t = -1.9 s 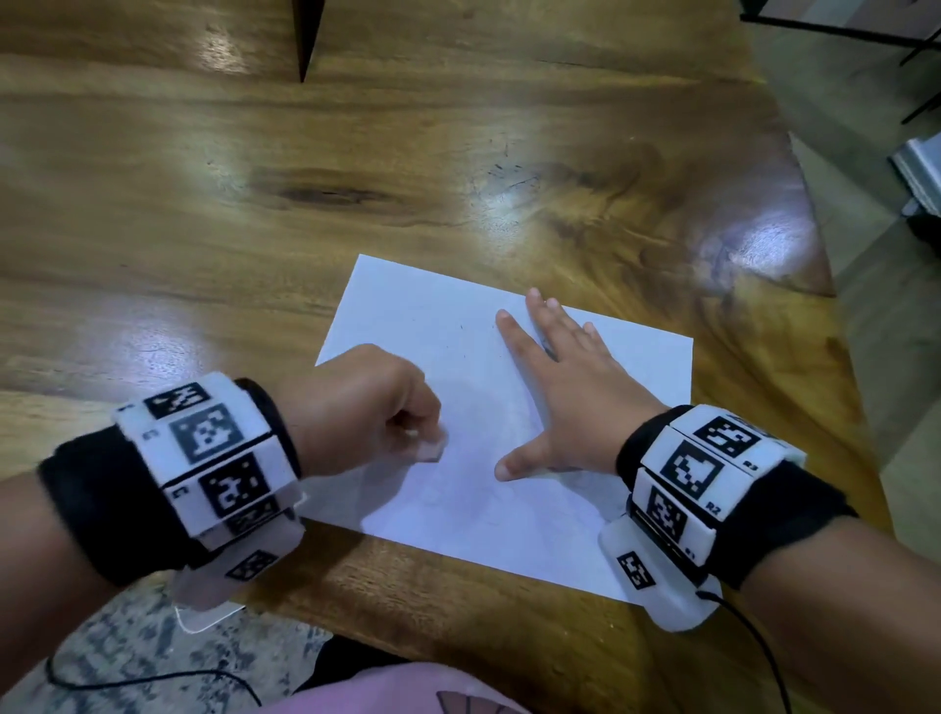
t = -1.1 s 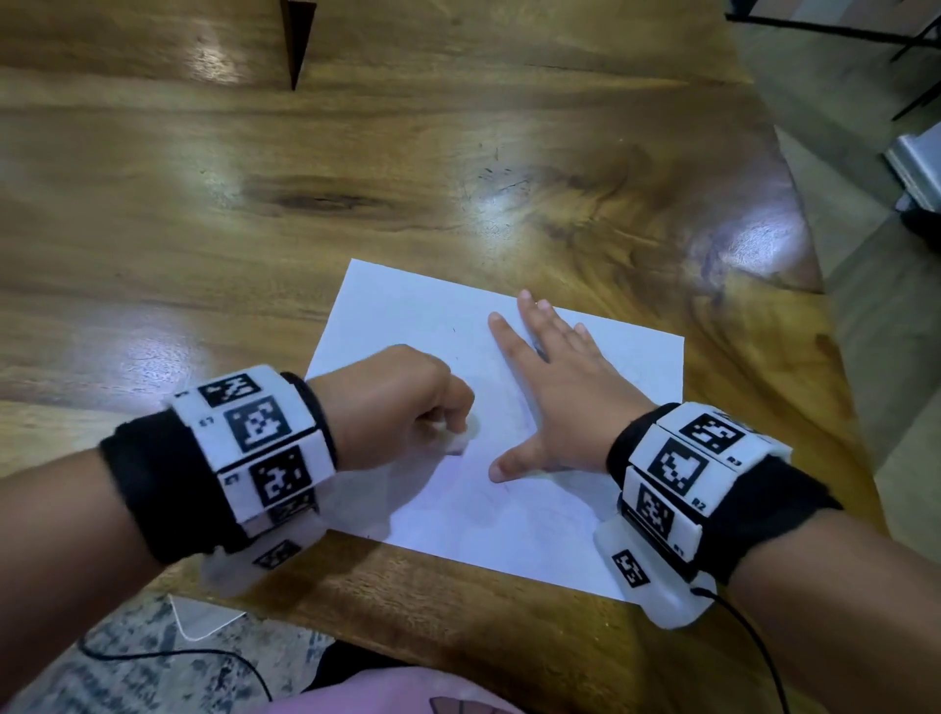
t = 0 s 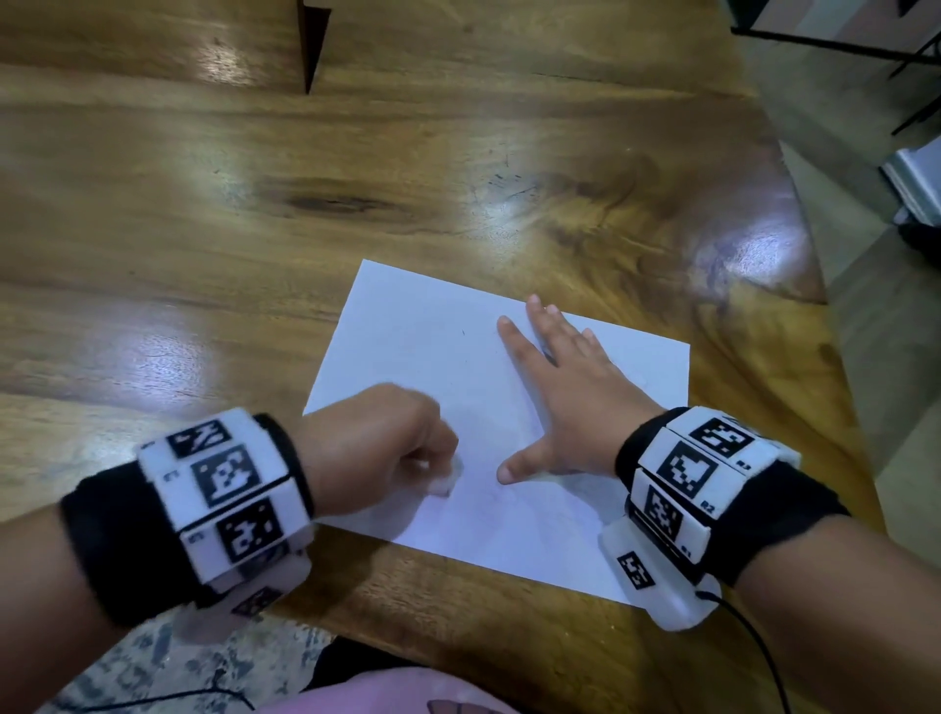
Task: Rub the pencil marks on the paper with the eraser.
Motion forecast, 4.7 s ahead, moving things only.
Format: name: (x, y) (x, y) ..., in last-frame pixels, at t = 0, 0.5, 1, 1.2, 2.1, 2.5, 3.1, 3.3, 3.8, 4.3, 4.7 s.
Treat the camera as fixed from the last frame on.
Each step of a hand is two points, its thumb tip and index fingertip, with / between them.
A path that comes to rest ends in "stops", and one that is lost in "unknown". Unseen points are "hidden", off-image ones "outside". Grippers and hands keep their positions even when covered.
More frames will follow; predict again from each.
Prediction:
small white eraser: (444, 478) (459, 460) (425, 460) (434, 428) (425, 511) (415, 506) (483, 457) (452, 514) (440, 504) (427, 455) (466, 446)
left hand: (436, 467)/(434, 475) (456, 449)/(444, 450) (424, 452)/(431, 441) (440, 429)/(425, 424) (415, 495)/(433, 505) (416, 499)/(411, 508) (491, 456)/(483, 447) (453, 503)/(457, 507) (442, 484)/(455, 487) (430, 458)/(412, 460) (463, 442)/(452, 448)

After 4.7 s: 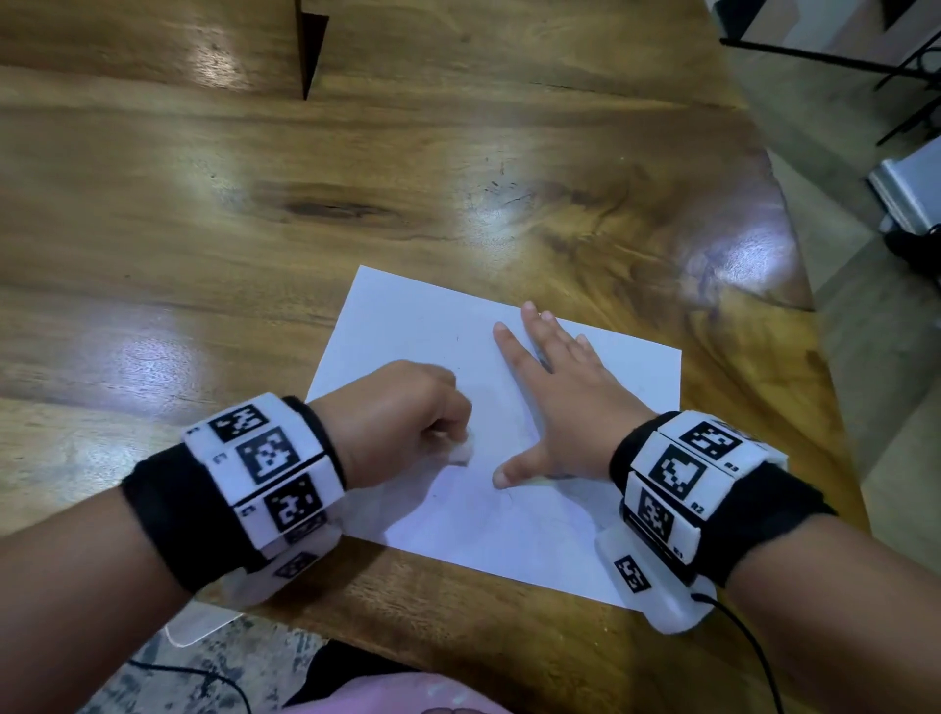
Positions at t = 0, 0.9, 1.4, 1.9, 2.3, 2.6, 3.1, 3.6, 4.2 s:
small white eraser: (460, 449) (440, 417) (434, 460) (436, 470) (456, 400) (437, 448) (464, 402) (511, 350) (517, 339)
white sheet of paper: (487, 428) (463, 442) (459, 441) (458, 449) (459, 447) (464, 438) (462, 435) stops
left hand: (457, 445)/(447, 450) (437, 413)/(438, 408) (418, 450)/(422, 449) (424, 470)/(423, 465) (464, 392)/(451, 392) (446, 453)/(428, 454) (469, 398)/(457, 402) (512, 344)/(513, 337) (517, 335)/(517, 329)
right hand: (485, 484)/(496, 317) (499, 496)/(515, 332) (499, 493)/(514, 331) (503, 498)/(510, 334) (501, 500)/(510, 335) (500, 489)/(517, 330) (501, 489)/(536, 323) (515, 482)/(533, 323) (513, 480)/(532, 322)

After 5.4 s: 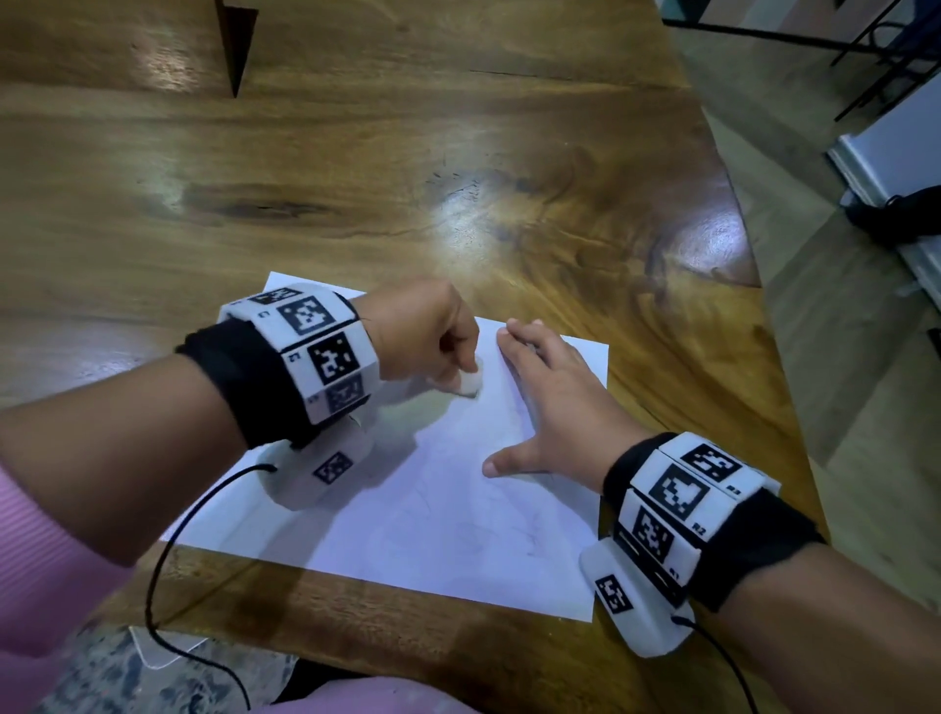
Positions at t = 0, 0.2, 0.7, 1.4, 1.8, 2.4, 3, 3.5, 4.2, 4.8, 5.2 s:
small white eraser: (468, 383) (479, 341) (456, 394) (455, 391) (482, 376) (433, 460) (439, 402) (421, 474) (462, 421) (409, 537) (413, 547)
left hand: (467, 379)/(471, 370) (485, 344)/(476, 333) (452, 383)/(460, 377) (452, 385)/(452, 384) (483, 368)/(481, 367) (436, 455)/(431, 447) (453, 399)/(433, 392) (418, 470)/(397, 472) (469, 413)/(459, 412) (403, 537)/(387, 545) (415, 527)/(417, 541)

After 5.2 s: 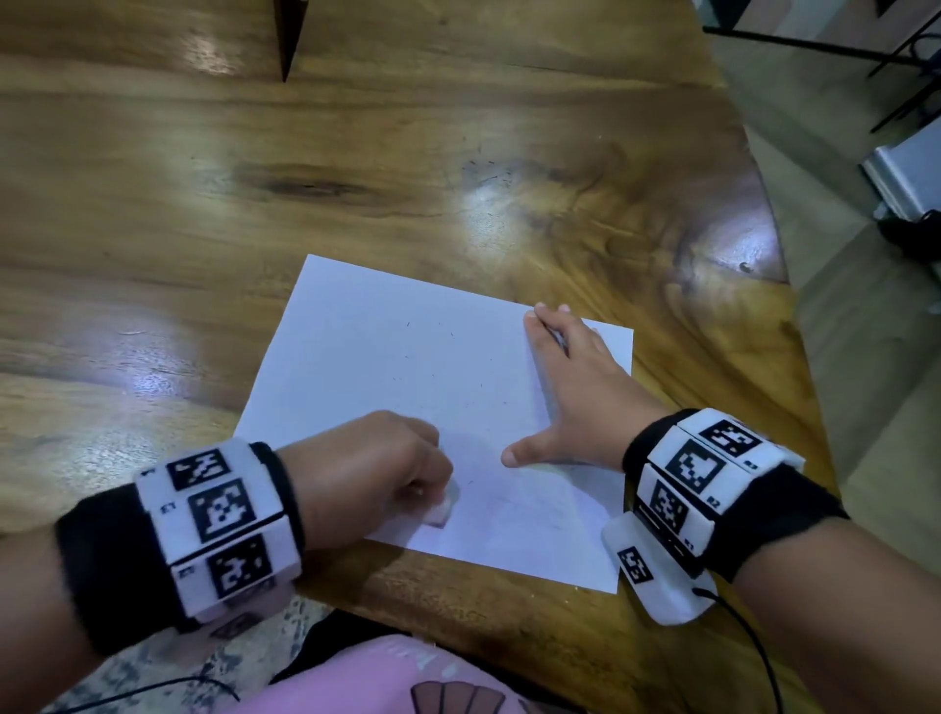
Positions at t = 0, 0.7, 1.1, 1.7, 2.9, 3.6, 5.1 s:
small white eraser: (440, 508) (473, 462) (437, 466) (442, 514) (479, 328) (478, 410) (493, 419)
white sheet of paper: (437, 408) (437, 408) (437, 408) (437, 408) (407, 410) stops
left hand: (442, 490)/(444, 503) (482, 456)/(458, 461) (445, 461)/(411, 465) (422, 495)/(411, 511) (471, 324)/(478, 314) (477, 407)/(471, 400) (489, 408)/(500, 401)
right hand: (494, 459)/(526, 306) (488, 471)/(520, 309) (488, 471)/(519, 308) (487, 471)/(519, 307) (497, 463)/(539, 312) (497, 462)/(540, 311) (511, 474)/(552, 321)

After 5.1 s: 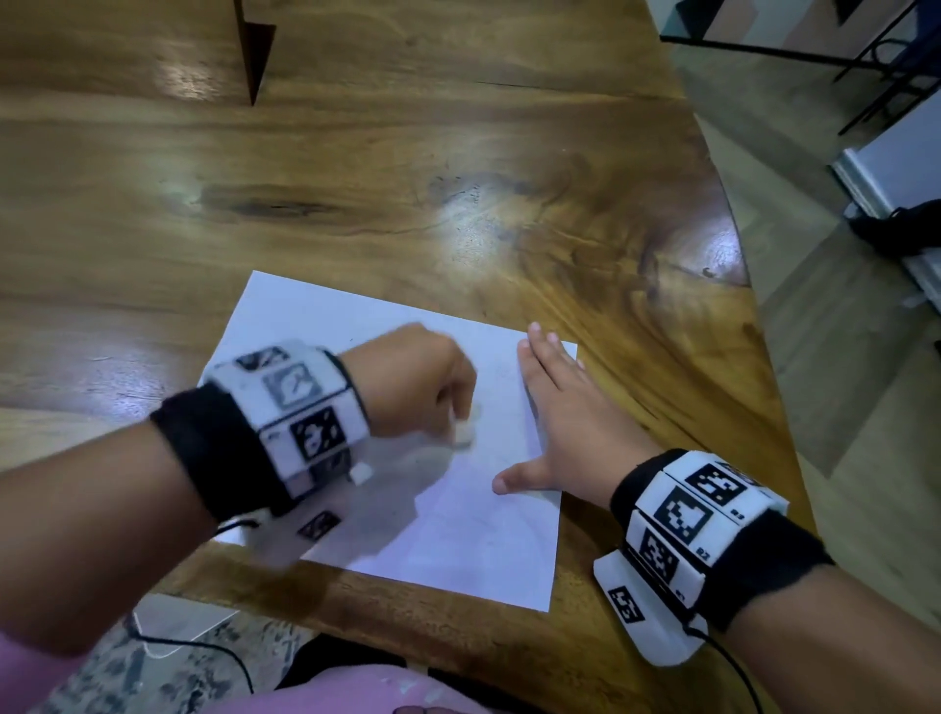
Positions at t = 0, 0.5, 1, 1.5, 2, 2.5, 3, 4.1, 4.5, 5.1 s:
small white eraser: (462, 431) (483, 390) (481, 373) (462, 446) (471, 445) (476, 415) (499, 360) (446, 513) (446, 529) (440, 496)
left hand: (457, 421)/(468, 413) (476, 380)/(486, 374) (484, 365)/(486, 358) (474, 436)/(455, 435) (470, 432)/(468, 431) (465, 403)/(479, 402) (490, 357)/(498, 350) (448, 500)/(439, 504) (439, 523)/(432, 525) (428, 495)/(415, 505)
right hand: (482, 486)/(519, 332) (481, 486)/(521, 332) (480, 487)/(520, 332) (481, 495)/(522, 334) (481, 493)/(523, 331) (498, 503)/(536, 341) (500, 505)/(535, 341) (501, 505)/(507, 353) stops

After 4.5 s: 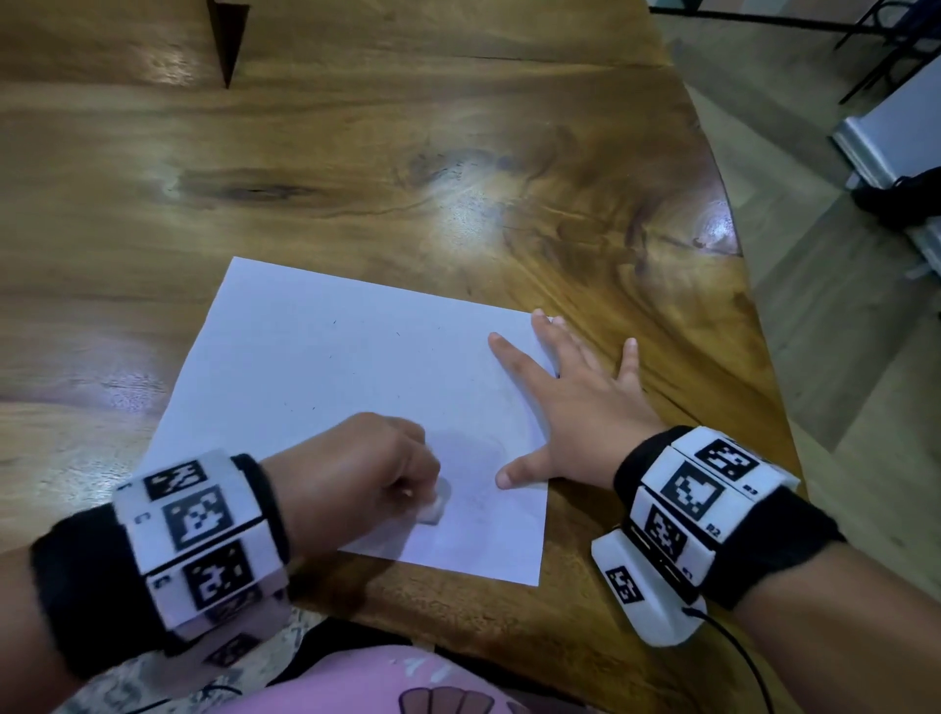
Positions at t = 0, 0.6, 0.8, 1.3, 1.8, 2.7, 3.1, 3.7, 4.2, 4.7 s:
small white eraser: (432, 506) (426, 474) (407, 521) (463, 481) (455, 482) (491, 328) (497, 363) (489, 332) (480, 373) (512, 331)
left hand: (426, 500)/(419, 503) (414, 474)/(401, 483) (397, 513)/(406, 521) (437, 476)/(443, 491) (440, 475)/(439, 490) (495, 326)/(493, 319) (489, 354)/(496, 350) (494, 329)/(490, 321) (473, 366)/(479, 357) (512, 333)/(513, 327)
right hand: (492, 482)/(491, 331) (488, 480)/(489, 326) (487, 479)/(488, 325) (486, 480)/(489, 325) (488, 479)/(489, 324) (486, 481)/(526, 313) (486, 479)/(524, 311) (486, 480)/(524, 311) (504, 477)/(543, 309) (503, 478)/(544, 311)

